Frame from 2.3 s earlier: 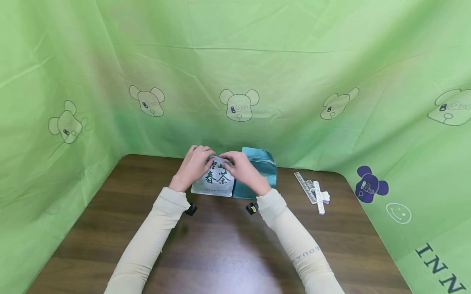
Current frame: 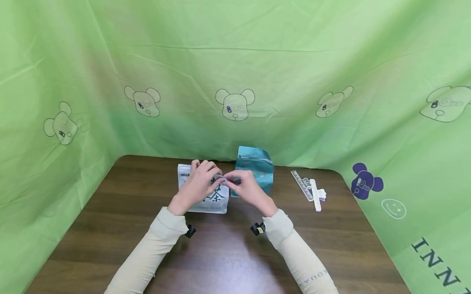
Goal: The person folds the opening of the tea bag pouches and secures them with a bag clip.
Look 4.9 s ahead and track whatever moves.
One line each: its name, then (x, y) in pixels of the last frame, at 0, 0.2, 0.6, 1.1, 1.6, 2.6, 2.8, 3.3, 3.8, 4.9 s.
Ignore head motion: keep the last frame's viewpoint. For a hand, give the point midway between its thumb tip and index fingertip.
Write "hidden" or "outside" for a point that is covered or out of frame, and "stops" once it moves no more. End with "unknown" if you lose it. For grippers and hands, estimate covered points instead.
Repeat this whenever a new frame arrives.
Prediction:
left hand: (234, 178) (236, 179) (235, 179) (232, 177) (232, 177) (231, 177) (231, 178) (231, 177) (231, 177) (222, 175)

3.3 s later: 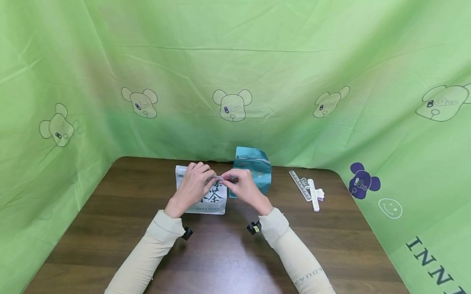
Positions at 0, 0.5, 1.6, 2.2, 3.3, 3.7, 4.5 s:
left hand: (229, 178) (228, 178) (220, 176) (221, 176) (220, 176) (221, 176) (217, 175)
right hand: (232, 180) (233, 180) (232, 182) (230, 185) (224, 186) (223, 181) (222, 183)

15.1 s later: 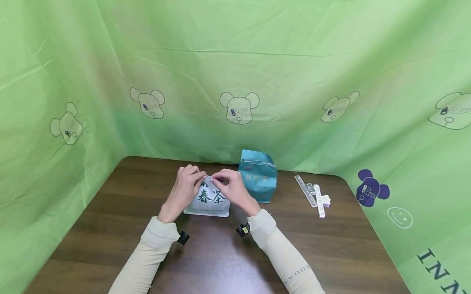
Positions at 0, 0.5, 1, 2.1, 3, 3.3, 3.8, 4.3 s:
right hand: (223, 179) (221, 178) (223, 177) (227, 183) (231, 184) (233, 186) stops

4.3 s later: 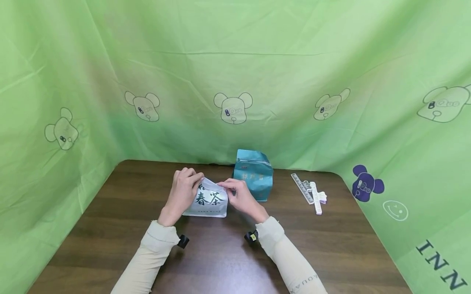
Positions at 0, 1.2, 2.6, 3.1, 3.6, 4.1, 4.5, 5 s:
silver metal bag clip: (302, 188) hidden (301, 188) (301, 190) (302, 193) (298, 196) (288, 205) (268, 204)
right hand: (233, 186) (304, 163) (315, 183) (313, 184) (312, 184) (306, 188) (297, 201) (279, 200)

